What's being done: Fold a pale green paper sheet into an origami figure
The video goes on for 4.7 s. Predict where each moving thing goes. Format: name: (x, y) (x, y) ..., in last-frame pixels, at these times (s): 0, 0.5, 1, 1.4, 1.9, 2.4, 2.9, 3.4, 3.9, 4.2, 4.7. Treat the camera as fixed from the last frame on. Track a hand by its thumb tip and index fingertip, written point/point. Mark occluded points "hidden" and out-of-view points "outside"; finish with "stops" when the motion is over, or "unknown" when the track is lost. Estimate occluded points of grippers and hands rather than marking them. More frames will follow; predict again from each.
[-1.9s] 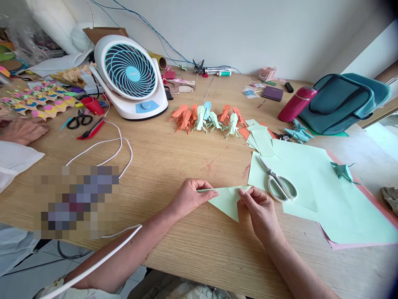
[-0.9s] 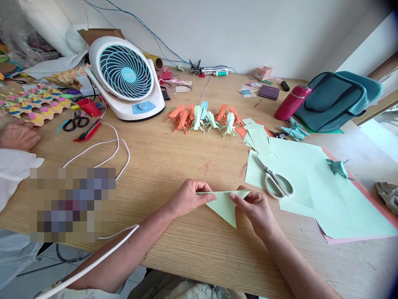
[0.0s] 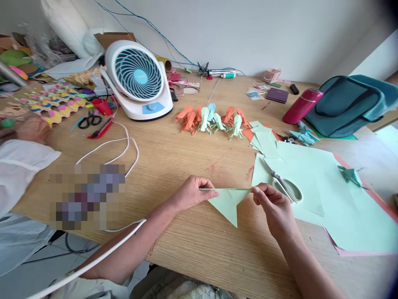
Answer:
pale green folded paper triangle: (229, 203) (237, 200) (231, 194) (227, 193) (225, 196) (222, 194) (220, 201) (209, 206) (217, 198) stops
left hand: (222, 195)/(214, 198) (220, 187)/(216, 180) (216, 181)/(213, 180) (213, 179)/(213, 183) (209, 173)/(204, 182) (218, 186)/(208, 192) (222, 193)/(218, 195) (216, 199)/(216, 201) (219, 202)/(215, 200) (216, 206)/(220, 196) (215, 205)/(220, 198)
right hand: (253, 190)/(253, 196) (243, 199)/(248, 211) (238, 197)/(236, 199) (237, 196)/(239, 187) (234, 198)/(239, 187) (233, 201)/(235, 187) (234, 200)/(234, 196) (232, 213)/(225, 210) (226, 224)/(218, 224) (227, 221)/(218, 218) (222, 228)/(211, 220)

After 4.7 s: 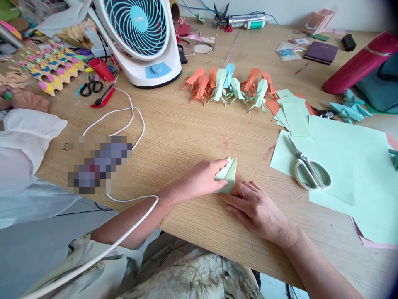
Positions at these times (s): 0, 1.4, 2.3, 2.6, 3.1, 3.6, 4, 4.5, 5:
pale green folded paper triangle: (228, 176) (227, 180) (229, 182) (228, 179) (230, 186) (231, 208) (235, 192) (231, 190) (235, 189)
left hand: (225, 183)/(230, 176) (225, 189)/(215, 186) (226, 190)/(219, 189) (226, 190)/(220, 190) (230, 195)/(221, 198) (219, 205)/(235, 207) (228, 211)/(239, 191) (235, 220)/(240, 186) (237, 207)/(242, 186)
right hand: (231, 206)/(219, 197) (236, 205)/(234, 209) (248, 195)/(248, 203) (240, 204)/(233, 202) (255, 188)/(249, 188) (260, 181)/(255, 179) (263, 181)/(255, 177) (245, 193)/(237, 189) (250, 185)/(254, 183)

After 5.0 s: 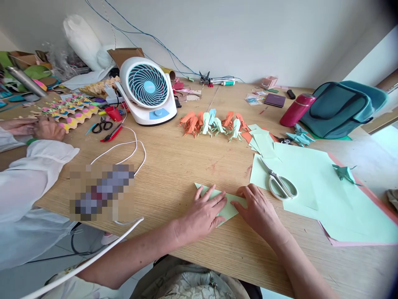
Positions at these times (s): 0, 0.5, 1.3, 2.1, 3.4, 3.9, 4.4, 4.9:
pale green folded paper triangle: (224, 204) (220, 208) (231, 195) (235, 195) (231, 201) (227, 200) stops
left hand: (226, 220)/(229, 201) (226, 206)/(225, 196) (233, 187)/(222, 190) (234, 192)/(223, 195) (229, 192)/(220, 198) (225, 192)/(215, 196) (224, 191)/(215, 195) (222, 200)/(216, 196)
right hand: (236, 200)/(238, 197) (237, 201)/(240, 202) (233, 198)/(230, 194) (228, 198)/(238, 209) (242, 188)/(240, 196) (250, 183)/(253, 192) (245, 185)/(243, 183) (237, 190)/(238, 191)

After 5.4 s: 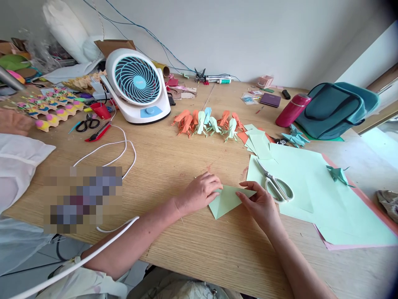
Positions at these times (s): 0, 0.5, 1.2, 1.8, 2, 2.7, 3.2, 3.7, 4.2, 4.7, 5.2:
pale green folded paper triangle: (225, 199) (224, 198) (224, 198) (225, 197) (225, 195) (218, 194) (209, 178) (213, 179) (213, 185) stops
left hand: (218, 193)/(223, 190) (219, 206)/(223, 197) (221, 213)/(227, 198) (226, 218)/(228, 197) (224, 214)/(227, 195) (224, 226)/(226, 192) (216, 204)/(220, 181) (214, 201)/(220, 181) (214, 203)/(221, 183) (211, 188)/(219, 187) (211, 188)/(219, 186)
right hand: (238, 192)/(240, 187) (242, 189)/(244, 183) (252, 185)/(251, 180) (230, 208)/(223, 194) (234, 202)/(226, 192) unknown

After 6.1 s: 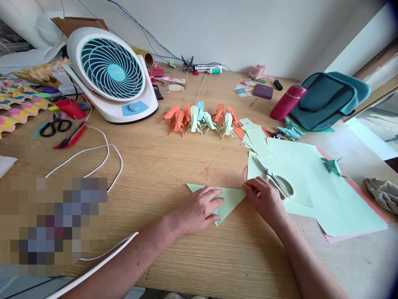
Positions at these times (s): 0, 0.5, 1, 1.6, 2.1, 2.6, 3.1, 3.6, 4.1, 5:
left hand: (219, 218)/(225, 203) (220, 219)/(226, 205) (224, 220)/(227, 207) (214, 201)/(220, 197) (214, 200)/(221, 193) (213, 200)/(221, 194) (214, 199)/(220, 197) (221, 208)/(221, 196) (222, 208)/(221, 196) (218, 207)/(225, 201)
right hand: (245, 185)/(244, 191) (254, 185)/(250, 186) (239, 199)/(234, 191) (239, 196)/(239, 191) (238, 196)/(239, 193) (239, 205)/(227, 198) (238, 214)/(225, 207) (241, 217)/(226, 210) (241, 217)/(227, 211) (238, 211)/(227, 199)

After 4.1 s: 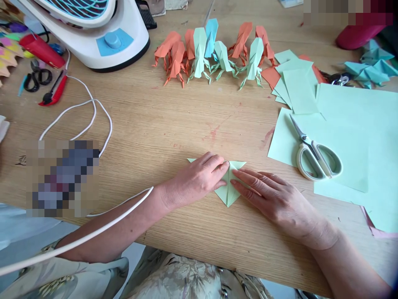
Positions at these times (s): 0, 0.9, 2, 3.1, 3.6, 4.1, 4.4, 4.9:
pale green folded paper triangle: (227, 180) (227, 181) (233, 182) (220, 183) (225, 190) (227, 190) stops
left hand: (227, 182)/(228, 168) (221, 181)/(233, 174) (227, 182)/(219, 163) (223, 170)/(213, 137) (216, 177)/(241, 170) (216, 193)/(234, 190) (215, 197)/(229, 196) (215, 197)/(228, 196)
right hand: (251, 195)/(233, 186) (248, 187)/(235, 173) (252, 175)/(257, 160) (240, 182)/(228, 173) (241, 182)/(231, 175) (240, 182)/(230, 172) stops

